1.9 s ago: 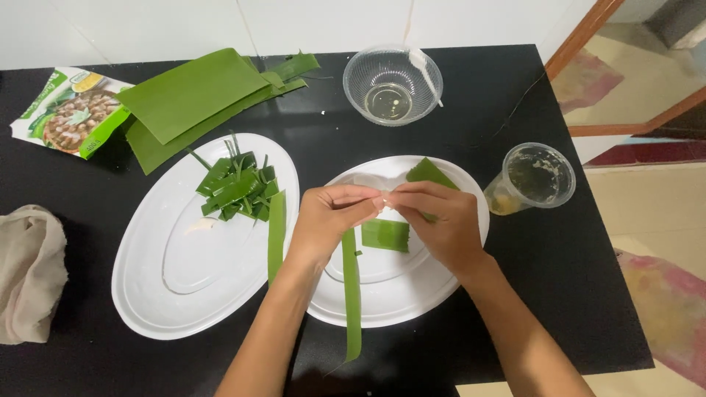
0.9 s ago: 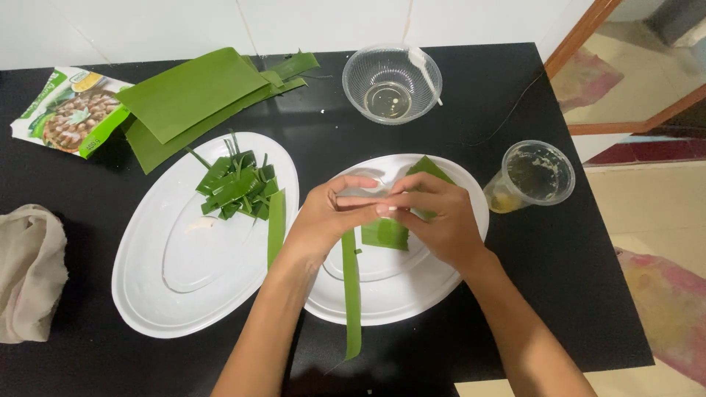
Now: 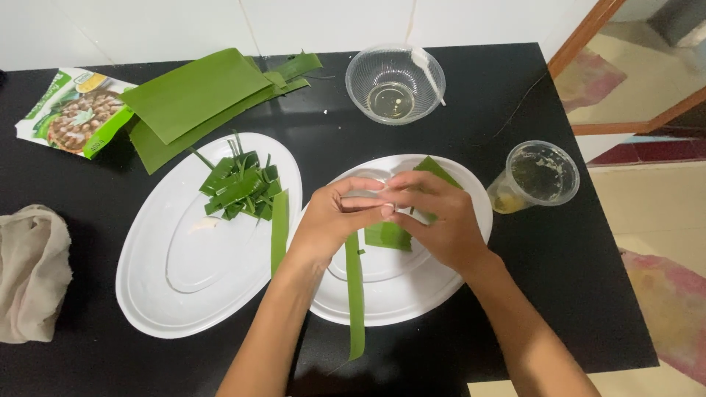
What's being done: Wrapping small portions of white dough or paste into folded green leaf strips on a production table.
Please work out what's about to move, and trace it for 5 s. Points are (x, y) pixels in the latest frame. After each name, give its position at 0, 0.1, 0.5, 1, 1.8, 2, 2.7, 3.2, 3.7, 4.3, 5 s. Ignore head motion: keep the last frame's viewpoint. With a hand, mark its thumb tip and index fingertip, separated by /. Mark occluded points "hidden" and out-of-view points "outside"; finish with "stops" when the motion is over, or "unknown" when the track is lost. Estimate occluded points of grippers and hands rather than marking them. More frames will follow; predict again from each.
small white dough piece: hidden hidden hidden (386, 197) hidden hidden (390, 228) (385, 236) stops
left hand: (393, 214)/(385, 188) (394, 216)/(384, 187) (390, 212)/(381, 186) (385, 204)/(381, 190) (394, 215)/(384, 187) (393, 215)/(383, 188) (377, 245)/(369, 226) (369, 246)/(370, 228) (384, 249)/(373, 223) (379, 253)/(380, 222) (379, 253)/(380, 221)
right hand: (384, 210)/(380, 196) (386, 212)/(381, 203) (390, 209)/(386, 205) (394, 202)/(393, 193) (389, 210)/(384, 206) (388, 212)/(384, 205) (396, 226)/(389, 220) (388, 231)/(389, 231) (409, 223)/(404, 223) (407, 247)/(391, 240) (407, 247)/(390, 240)

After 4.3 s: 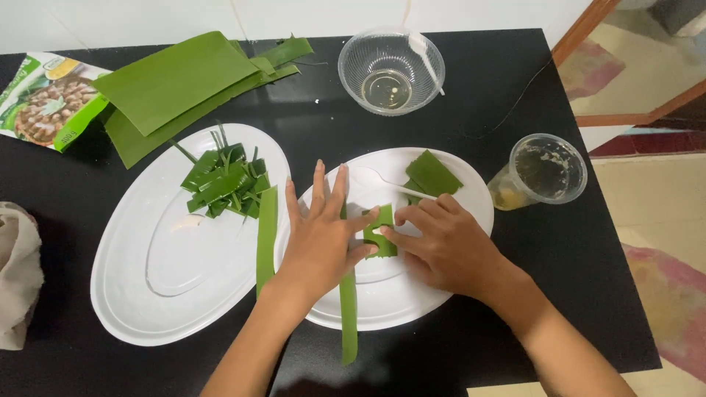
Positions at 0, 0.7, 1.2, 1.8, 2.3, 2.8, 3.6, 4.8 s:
right hand: (404, 245)/(387, 238) (404, 245)/(385, 238) (391, 240)/(384, 236) (387, 233)/(384, 233) (384, 242)/(383, 239) (381, 249)/(376, 245) (392, 247)/(387, 248) (384, 243)/(379, 241)

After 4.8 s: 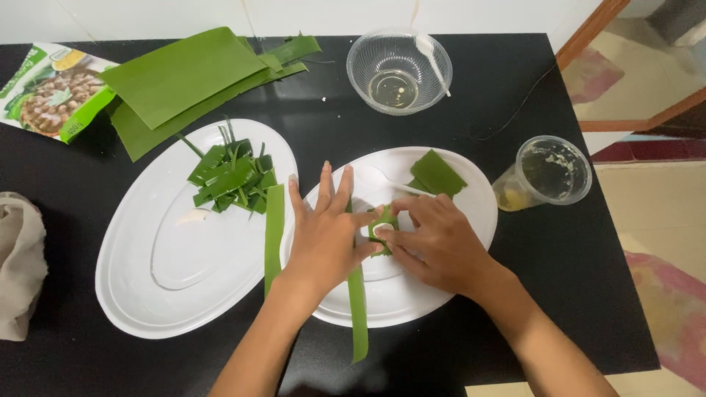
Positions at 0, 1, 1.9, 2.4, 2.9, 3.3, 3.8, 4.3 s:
small green leaf rectangle: (383, 232) (384, 230) (383, 230) (383, 231) (382, 230) (384, 229) (398, 222) (398, 222)
white plastic spoon: (394, 184) (394, 184) (394, 184) (394, 184) (394, 184) (381, 183) (577, 166) (565, 216)
clear plastic cup with yellow filling: (545, 175) (545, 175) (545, 175) (545, 175) (545, 175) (545, 175) (545, 175) (558, 200)
left hand: (379, 250)/(379, 218) (378, 250)/(378, 215) (379, 251)/(379, 217) (378, 251)/(380, 216) (379, 251)/(379, 217) (378, 250)/(379, 216) (418, 208)/(412, 174) (538, 177)/(531, 185)
right hand: (389, 241)/(384, 238) (402, 236)/(395, 236) (389, 236)/(383, 231) (385, 237)/(382, 233) (393, 237)/(390, 233) (403, 198)/(402, 189) (628, 190)/(624, 169) (586, 225)/(583, 212)

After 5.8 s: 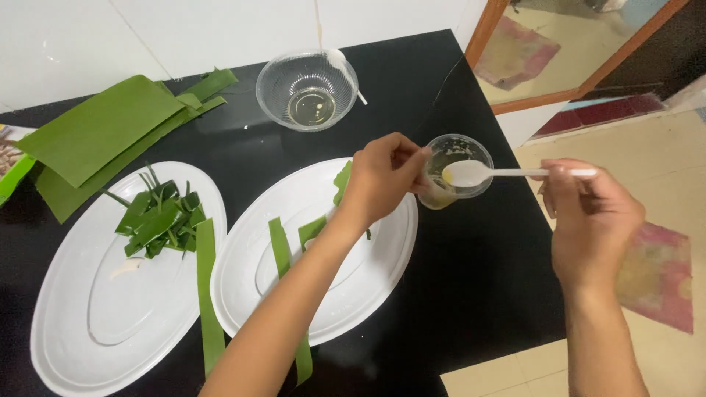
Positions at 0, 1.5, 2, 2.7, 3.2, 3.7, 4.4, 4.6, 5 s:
small white dough piece: (310, 244) (317, 245) (310, 245) (310, 245) (307, 218) (308, 221) hidden hidden hidden
small green leaf rectangle: (312, 233) (319, 249) (315, 243) (313, 244) (309, 218) (310, 222) (301, 225) (300, 226) (308, 224)
white plastic spoon: (502, 173) (309, 199) (310, 190) (277, 197) stops
left hand: (426, 151)/(423, 167) (305, 256)/(311, 248) (300, 236)/(301, 228) (296, 235)/(294, 219) (297, 232)/(302, 230) (298, 220)/(320, 214) (288, 211)/(313, 214) (288, 211)/(314, 214) (292, 217)/(311, 220)
right hand: (558, 165)/(544, 168) (340, 163)/(330, 175) (358, 166)/(362, 159) (325, 263)/(326, 235) (320, 211)/(320, 191) (313, 212)/(312, 196) (309, 223)/(298, 222) (307, 221)/(295, 218) (309, 212)/(310, 207)

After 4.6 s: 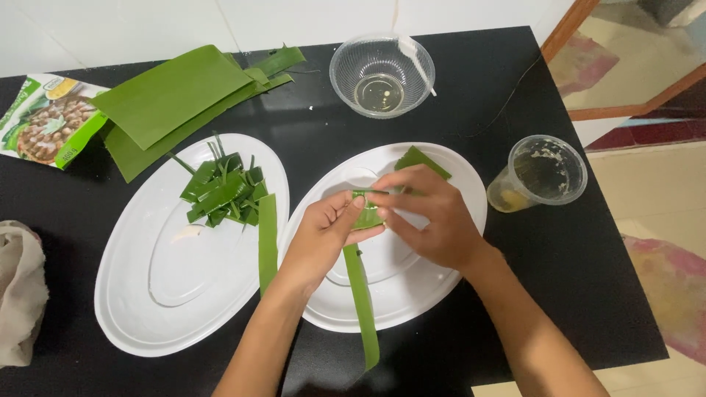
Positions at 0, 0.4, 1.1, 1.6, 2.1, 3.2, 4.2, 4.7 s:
small green leaf rectangle: (368, 212) (373, 211) (378, 214) (379, 228) (375, 238) (373, 209) stops
left hand: (363, 195)/(385, 201) (362, 202)/(376, 207) (372, 208)/(375, 214) (371, 219)/(373, 225) (372, 228)/(365, 215) (369, 207)/(374, 205) (369, 205)/(376, 203) (371, 209)/(371, 211)
right hand: (380, 208)/(368, 203) (379, 199)/(379, 194) (379, 198)/(379, 193) (371, 206)/(369, 206) (380, 221)/(384, 222) (383, 199)/(370, 196) (380, 199)/(378, 199) (380, 199)/(378, 197)

